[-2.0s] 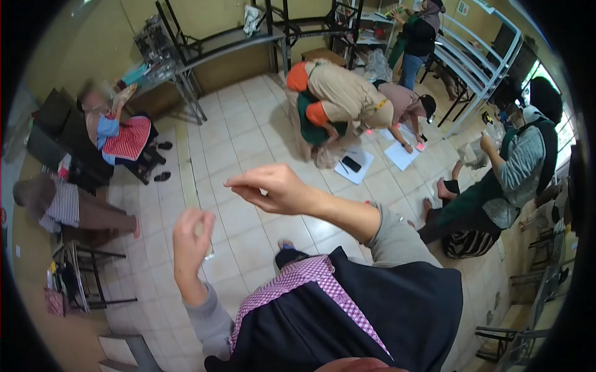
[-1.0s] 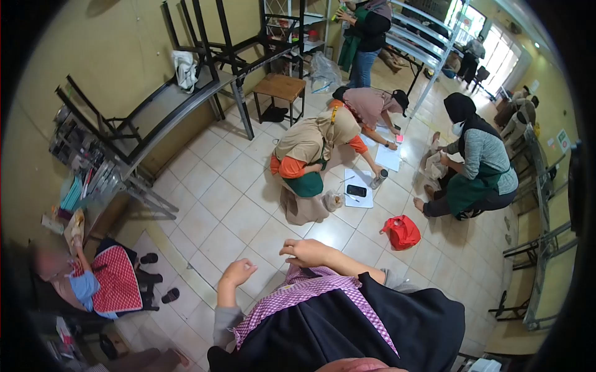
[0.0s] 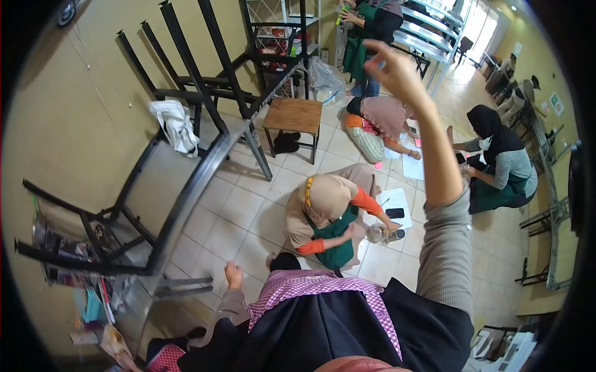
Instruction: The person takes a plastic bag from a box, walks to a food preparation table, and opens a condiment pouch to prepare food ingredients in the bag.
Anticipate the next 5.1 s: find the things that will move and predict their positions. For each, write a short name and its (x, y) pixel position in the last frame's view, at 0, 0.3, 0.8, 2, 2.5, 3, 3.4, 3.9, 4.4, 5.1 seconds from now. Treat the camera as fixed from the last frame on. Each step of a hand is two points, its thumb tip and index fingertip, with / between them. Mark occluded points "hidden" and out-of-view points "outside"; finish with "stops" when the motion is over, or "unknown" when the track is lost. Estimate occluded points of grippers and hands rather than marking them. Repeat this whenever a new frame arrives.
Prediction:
blue cardboard box: hidden hidden hidden hidden hidden hidden hidden outside outside (338, 18)
left hand: (237, 266)/(232, 261) (221, 205)/(221, 202) (228, 269)/(226, 268) (247, 135)/(245, 125) (245, 138)/(244, 128) unknown
right hand: (369, 65)/(365, 42) (329, 16)/outside (336, 5)/outside (309, 16)/(294, 7) (308, 30)/(301, 23) unknown

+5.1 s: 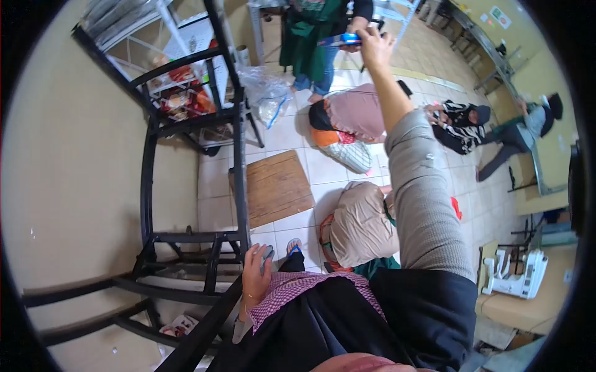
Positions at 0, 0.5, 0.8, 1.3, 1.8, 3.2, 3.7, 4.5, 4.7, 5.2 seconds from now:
blue cardboard box: (341, 40) (444, 194) (449, 366) outside outside (507, 343) (529, 309) (543, 272) (544, 264) (553, 237)
clear plastic piping bag: hidden hidden hidden hidden hidden hidden hidden (544, 274) (547, 269) (547, 252)
left hand: (269, 261)/(265, 246) (295, 245)/(285, 227) (391, 348)/(422, 297) outside/(419, 369) outside (496, 343)/(499, 337) (519, 308)/(520, 303) (535, 273)/(535, 266) (536, 266)/(536, 259) (547, 235)/(543, 236)
right hand: (362, 40)/(357, 32) (417, 151)/(409, 143) (431, 325)/(426, 325) outside outside (499, 347)/(499, 345) (523, 312)/(523, 311) (547, 277)/(547, 276) (551, 274)/(551, 274) (549, 249)/(550, 249)

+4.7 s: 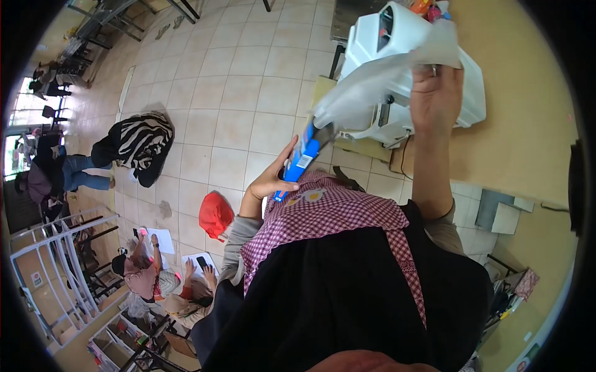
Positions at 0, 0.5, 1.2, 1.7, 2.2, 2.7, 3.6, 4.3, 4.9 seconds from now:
blue cardboard box: (301, 158) (236, 54) (510, 165) (523, 247) (525, 286) (528, 298) (562, 264) (562, 222) (561, 221)
clear plastic piping bag: (382, 79) (303, 38) (520, 179) (517, 231) (528, 270) (547, 254) (568, 211) (572, 211) hidden
left hand: (297, 191)/(294, 140) (207, 69)/(240, 57) (481, 89)/(497, 137) (511, 225)/(521, 218) (530, 266)/(526, 268) (553, 243)/(553, 247) (570, 207)/(568, 206) unknown
right hand: (446, 60)/(445, 52) (305, 11)/(310, 1) (529, 203)/(533, 194) (530, 255)/(526, 259) (530, 289)/(526, 289) (533, 299)/(529, 297) unknown

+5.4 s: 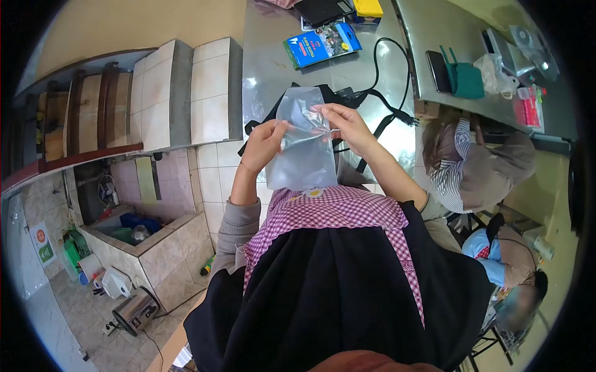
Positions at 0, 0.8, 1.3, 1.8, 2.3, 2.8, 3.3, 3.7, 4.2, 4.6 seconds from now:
clear plastic piping bag: (303, 141) (306, 199) (329, 242) (342, 282) (371, 309) (384, 310) (379, 291) (376, 289) (380, 276) (420, 243)
left hand: (284, 122)/(291, 131) (258, 186)/(275, 182) (303, 231)/(305, 227) (342, 291)/(337, 287) (367, 306)/(362, 303) (372, 321)/(373, 319) (369, 300)/(370, 297) (363, 299)/(368, 296) (374, 264)/(378, 260) (416, 232)/(416, 229)
right hand: (322, 114)/(313, 107) (350, 218)/(344, 203) (369, 262)/(367, 249) (348, 298)/(354, 288) (374, 316)/(376, 313) (376, 321)/(387, 321) (371, 304)/(380, 304) (366, 305)/(374, 303) (378, 299)/(381, 296) (416, 266)/(416, 264)

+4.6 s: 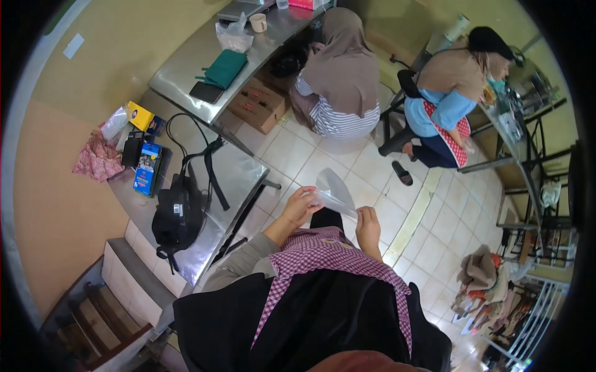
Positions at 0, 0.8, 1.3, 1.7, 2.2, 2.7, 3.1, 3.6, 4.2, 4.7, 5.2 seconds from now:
clear plastic piping bag: (333, 193) (267, 110) (184, 93) (167, 79) (167, 59) (175, 45) (171, 50) (166, 41) (181, 4) outside outside
small clear plastic bottle: (282, 4) (282, 4) (282, 4) (282, 4) (282, 4) (282, 4) (282, 4) (282, 4) outside outside (255, 5)
left hand: (314, 192)/(315, 189) (244, 114)/(240, 108) (181, 101)/(168, 104) (164, 83)/(153, 88) (155, 61)/(139, 62) (167, 50)/(154, 46) (163, 57)/(150, 52) (156, 37)/(156, 32) (171, 5)/outside outside outside
right hand: (361, 212)/(359, 210) (286, 101)/(284, 102) (265, 32)/(275, 23) (265, 24)/(270, 18) (257, 27)/(256, 32) (263, 23)/(271, 24) (272, 18)/(280, 15) (270, 20)/(278, 20) (267, 1)/outside outside (251, 7)/outside

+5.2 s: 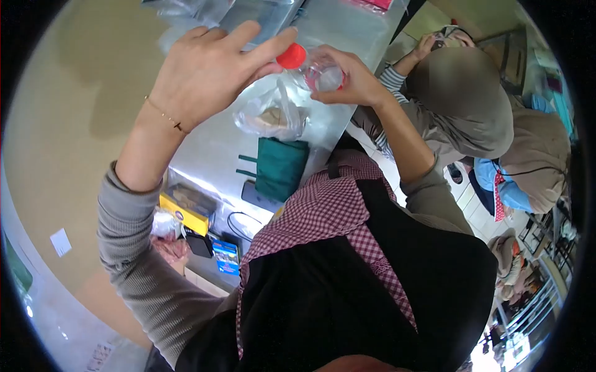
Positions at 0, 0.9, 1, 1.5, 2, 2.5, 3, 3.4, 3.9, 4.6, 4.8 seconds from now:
clear plastic piping bag: (182, 33) (225, 120) (230, 129) (253, 171) (241, 135) (209, 124) (220, 122) (227, 121) (235, 120) (246, 113) (252, 111)
small clear plastic bottle: (319, 73) (287, 157) (285, 164) (266, 179) (268, 133) (294, 103) (323, 97) (319, 99) (318, 97) (315, 93) (314, 92)
red bottle cap: (291, 56) (248, 173) (246, 183) (228, 171) (254, 102) (207, 93) (209, 96) (210, 97) (237, 94) (251, 84) (258, 79)
left hand: (262, 65)/(293, 30) (261, 154)/(271, 119) (263, 170)/(269, 124) (262, 144)/(238, 139) (267, 77)/(257, 88) (214, 67)/(215, 82) (189, 96)/(186, 96) (221, 87)/(212, 89) (254, 89)/(242, 81) (266, 83)/(258, 72) (272, 81)/(265, 70)
right hand: (316, 96)/(309, 55) (314, 145)/(297, 103) (314, 144)/(297, 101) (297, 165)/(287, 122) (299, 119)/(306, 85) (317, 104)/(330, 75) (340, 104)/(356, 80) stops

